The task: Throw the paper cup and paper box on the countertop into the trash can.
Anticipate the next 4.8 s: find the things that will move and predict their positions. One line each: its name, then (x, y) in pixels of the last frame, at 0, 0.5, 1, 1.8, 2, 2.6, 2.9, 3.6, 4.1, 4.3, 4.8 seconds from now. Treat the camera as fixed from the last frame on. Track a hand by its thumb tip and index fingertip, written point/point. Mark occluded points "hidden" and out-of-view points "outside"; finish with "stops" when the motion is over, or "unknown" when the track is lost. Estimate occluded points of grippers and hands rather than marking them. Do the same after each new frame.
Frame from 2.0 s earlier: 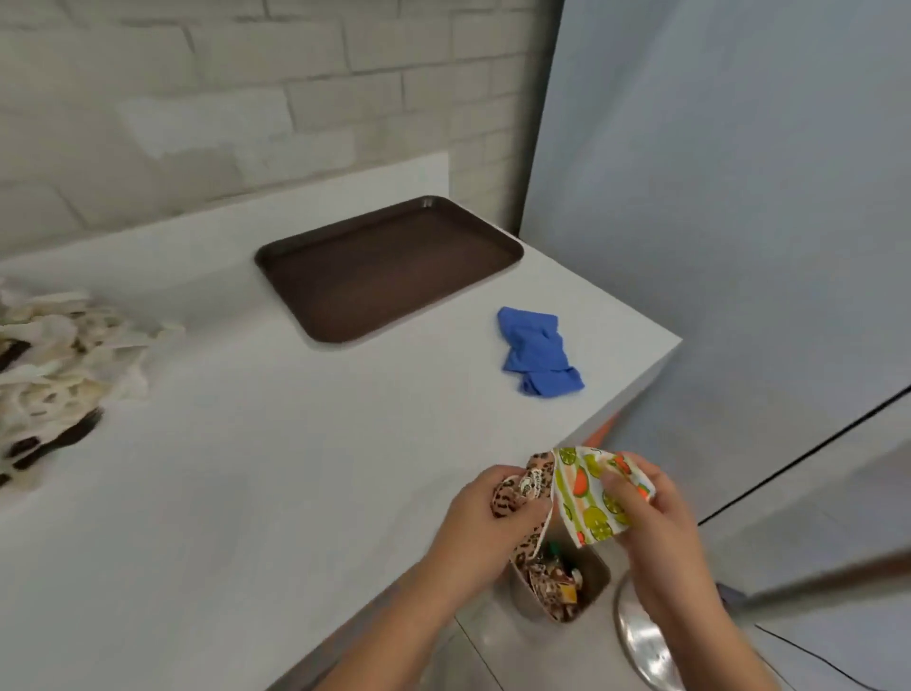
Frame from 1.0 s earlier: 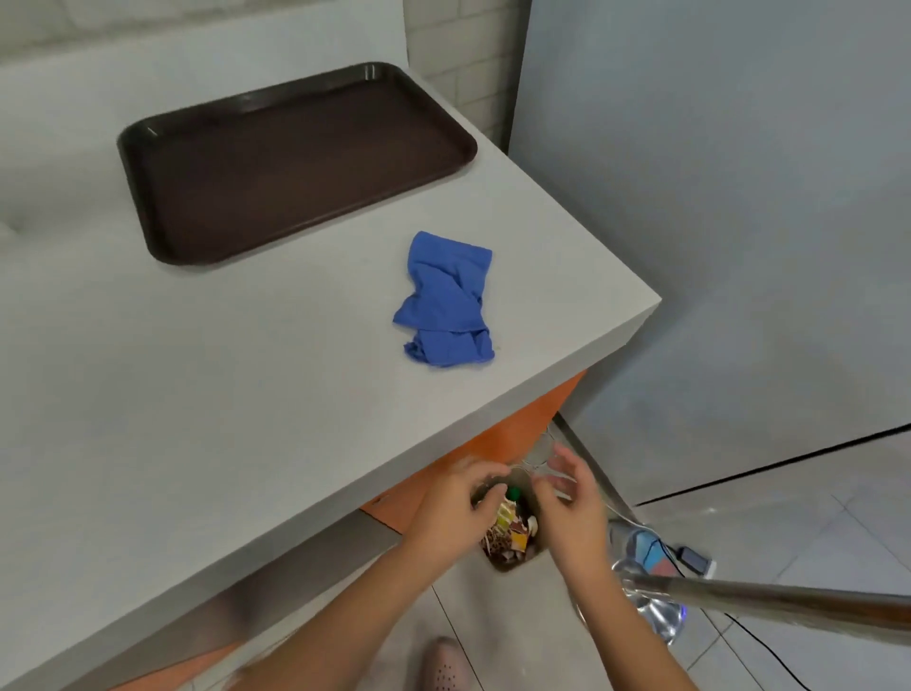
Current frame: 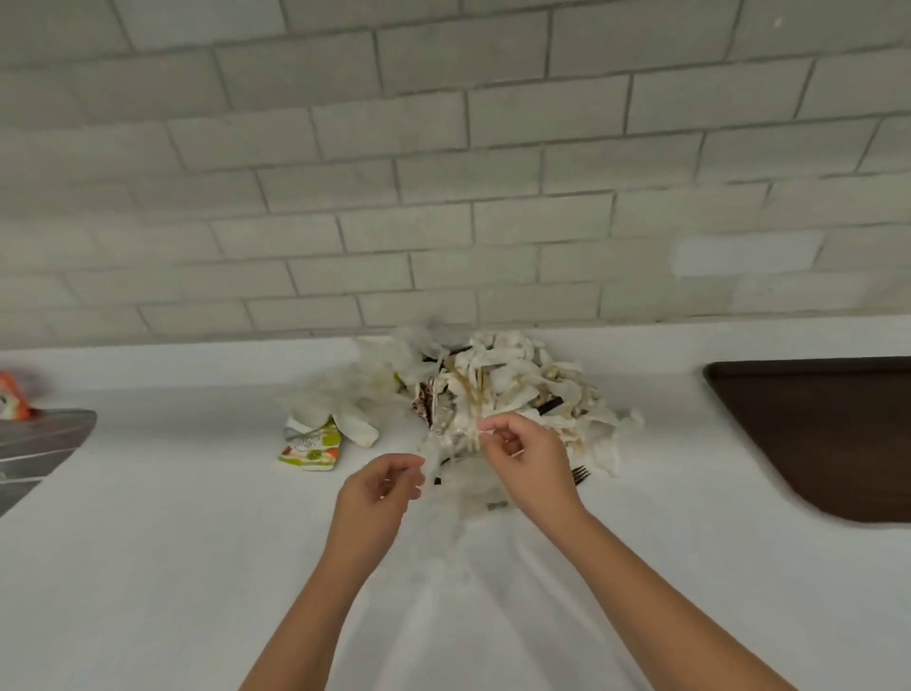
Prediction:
green fruit-print paper cup: (312, 449) (327, 438) (337, 433) (873, 673) outside outside outside hidden hidden hidden hidden
leopard-print paper cup: (424, 400) hidden hidden outside outside outside outside hidden hidden hidden hidden
white and blue crushed paper cup: (303, 422) (303, 422) (303, 422) (303, 422) (303, 422) (303, 422) (303, 422) (303, 422) (303, 422) (317, 434) (335, 436)
left hand: (413, 475)/(424, 466) (348, 455)/(318, 430) (315, 431)/(331, 424) (843, 649)/(877, 651) outside outside outside (745, 567)/(776, 552) (300, 450)/(317, 435) (311, 455)/(311, 432) (345, 439)/(330, 419)
right hand: (485, 439)/(475, 432) (415, 402)/(411, 380) (417, 397)/(406, 379) outside outside outside outside (910, 604)/(905, 589) (405, 439)/(392, 434) (354, 448)/(339, 442) (353, 429)/(355, 411)

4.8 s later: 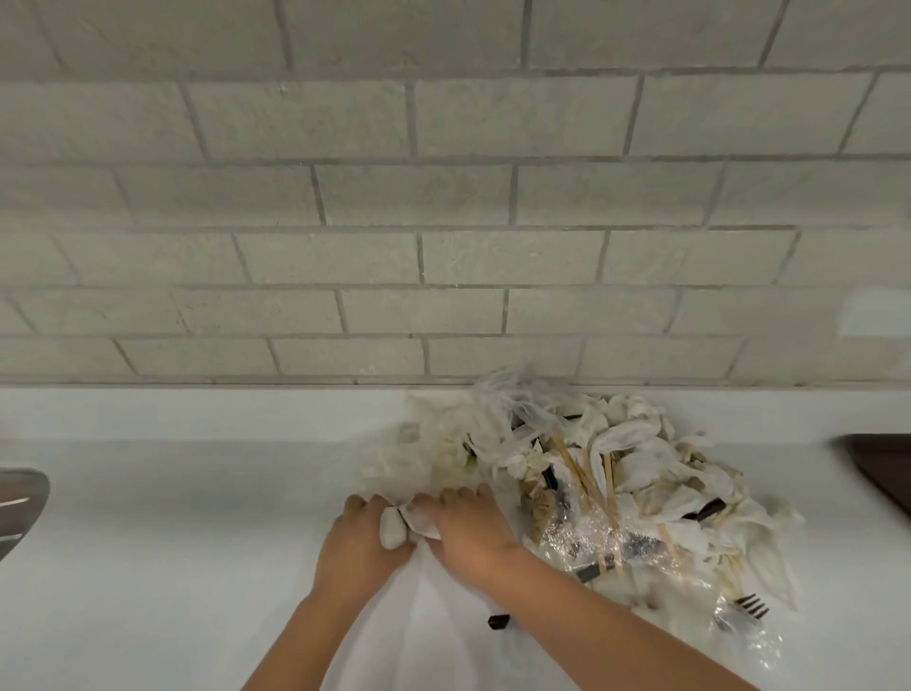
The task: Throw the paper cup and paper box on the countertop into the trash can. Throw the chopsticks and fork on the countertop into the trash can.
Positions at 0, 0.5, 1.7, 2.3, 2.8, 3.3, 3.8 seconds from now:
white and blue crushed paper cup: (393, 527) (541, 605) outside hidden hidden hidden hidden
white flattened paper box: (421, 520) (756, 582) outside hidden hidden hidden hidden
bunch of black fork, spoon and chopsticks: (747, 608) (747, 608) (747, 608) (747, 608) (747, 608) (747, 608) (549, 477)
bunch of black and wooden chopsticks: (706, 510) (706, 510) (706, 510) (706, 510) (706, 510) (706, 510) (699, 532)
left hand: (416, 540)/(388, 505) (572, 580)/(548, 540) outside unknown
right hand: (426, 525)/(422, 494) (706, 597)/(699, 558) outside outside outside (779, 551)/(768, 563) (690, 500)/(699, 532)

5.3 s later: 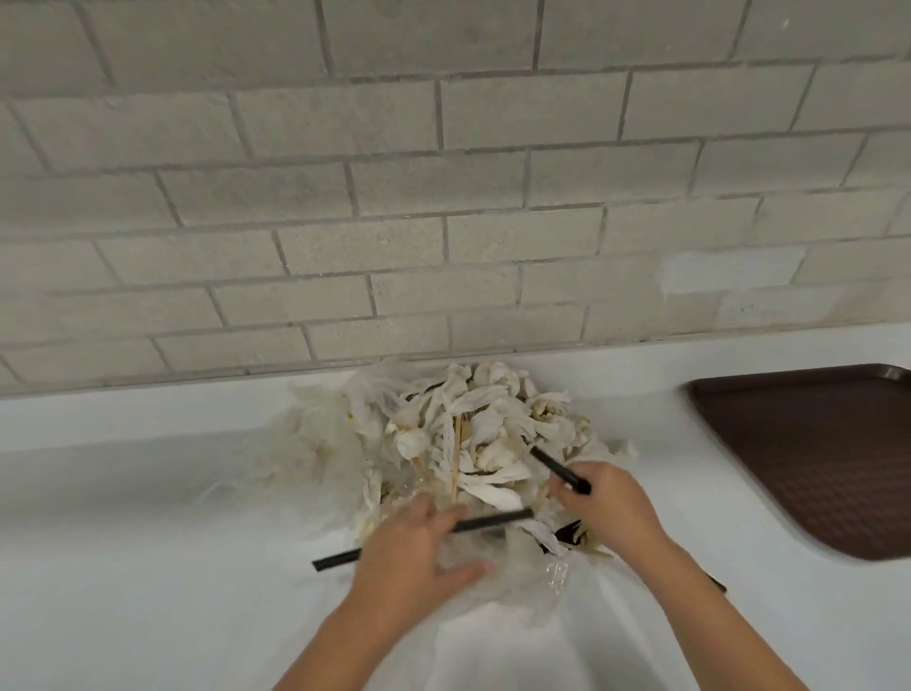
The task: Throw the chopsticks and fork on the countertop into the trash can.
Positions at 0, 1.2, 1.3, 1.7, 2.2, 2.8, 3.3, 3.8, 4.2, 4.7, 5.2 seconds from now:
bunch of black fork, spoon and chopsticks: (423, 539) (353, 512) (355, 503) (382, 490) (524, 579) (490, 550) (365, 476) (363, 362) (368, 413) (373, 401) (218, 375)
bunch of black and wooden chopsticks: (584, 487) (555, 520) (554, 520) (557, 502) (651, 519) (651, 519) (556, 433) (478, 456) (554, 362) (509, 349) (432, 389)
left hand: (496, 554)/(479, 499) (371, 504)/(379, 493) (377, 492)/(382, 494) (403, 480)/(413, 471) (550, 572)/(541, 562) (507, 549)/(512, 542) (374, 467)/(375, 471) (383, 350)/(376, 362) (389, 399)/(384, 404) (394, 400)/(399, 393) (233, 350)/(255, 351)
right hand: (551, 480)/(559, 500) (505, 532)/(503, 514) (505, 535)/(504, 517) (527, 524)/(535, 528) (614, 524)/(662, 546) (637, 519)/(628, 531) (528, 443)/(534, 442) (453, 469)/(445, 430) (544, 362)/(545, 372) (493, 350)/(495, 355) (406, 394)/(413, 397)

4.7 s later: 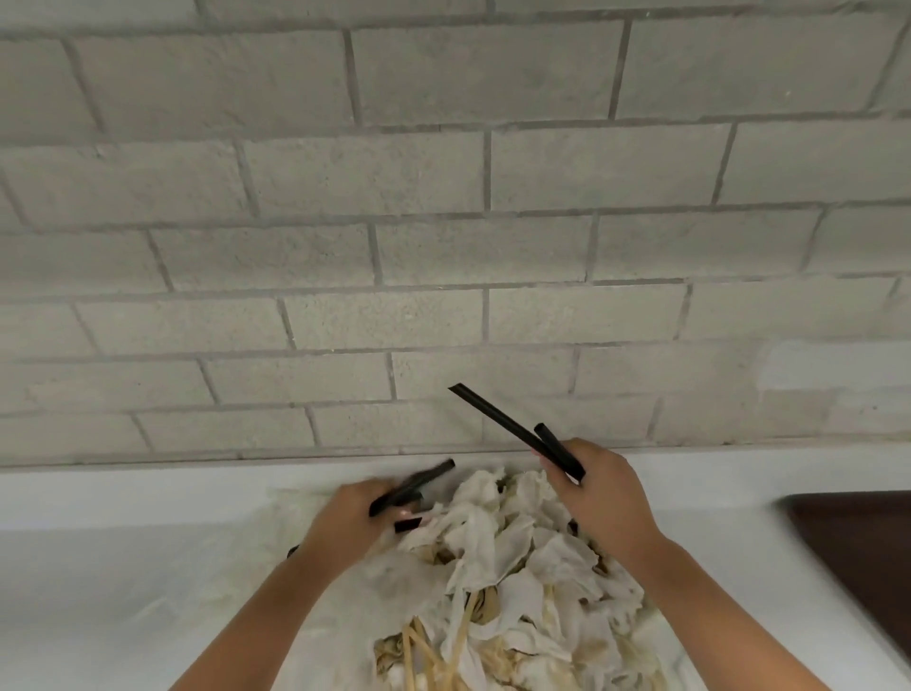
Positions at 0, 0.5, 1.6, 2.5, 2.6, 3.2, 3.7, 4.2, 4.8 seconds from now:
bunch of black fork, spoon and chopsticks: (384, 503) (179, 494) (201, 527) (386, 591) (379, 597) outside (377, 678) (360, 646) outside
bunch of black and wooden chopsticks: (562, 459) (458, 493) (477, 469) (511, 572) (518, 568) (471, 637) (555, 586) (596, 652) outside
left hand: (411, 509)/(417, 502) (207, 454)/(231, 461) (213, 472)/(248, 488) (442, 522)/(443, 557) (432, 528)/(429, 554) (380, 668)/(369, 683) (445, 636)/(416, 658) (399, 616)/(391, 613) outside
right hand: (541, 457)/(546, 468) (426, 499)/(435, 503) (438, 487)/(483, 504) (447, 547)/(446, 556) (462, 547)/(459, 568) (446, 648)/(452, 637) (506, 597)/(537, 613) (578, 667)/(570, 644) outside

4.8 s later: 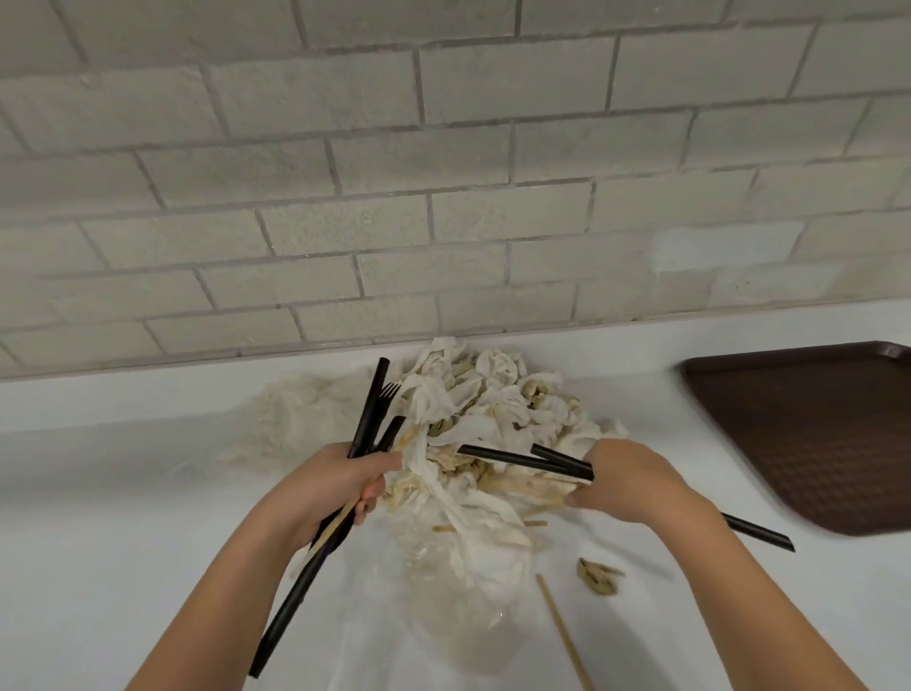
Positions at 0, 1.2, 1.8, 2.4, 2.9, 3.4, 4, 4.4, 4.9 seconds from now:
bunch of black fork, spoon and chopsticks: (346, 492) (530, 440) (430, 472) (209, 526) (256, 570) (246, 575) (225, 589) (274, 452) (274, 444)
bunch of black and wooden chopsticks: (584, 474) (726, 577) (641, 556) (557, 582) (598, 564) (534, 489) (561, 468) (532, 461) (519, 390)
left hand: (407, 459)/(398, 475) (555, 466)/(539, 466) (496, 472)/(487, 468) (256, 452)/(264, 457) (313, 511)/(314, 514) (291, 504)/(303, 519) (240, 507)/(257, 519) (329, 407)/(302, 416) (297, 413)/(294, 426)
right hand: (561, 493)/(589, 492) (672, 550)/(647, 551) (602, 504)/(567, 540) (544, 599)/(561, 600) (590, 571)/(606, 591) (511, 527)/(525, 499) (537, 491)/(563, 505) (495, 485)/(494, 482) (483, 388)/(489, 418)

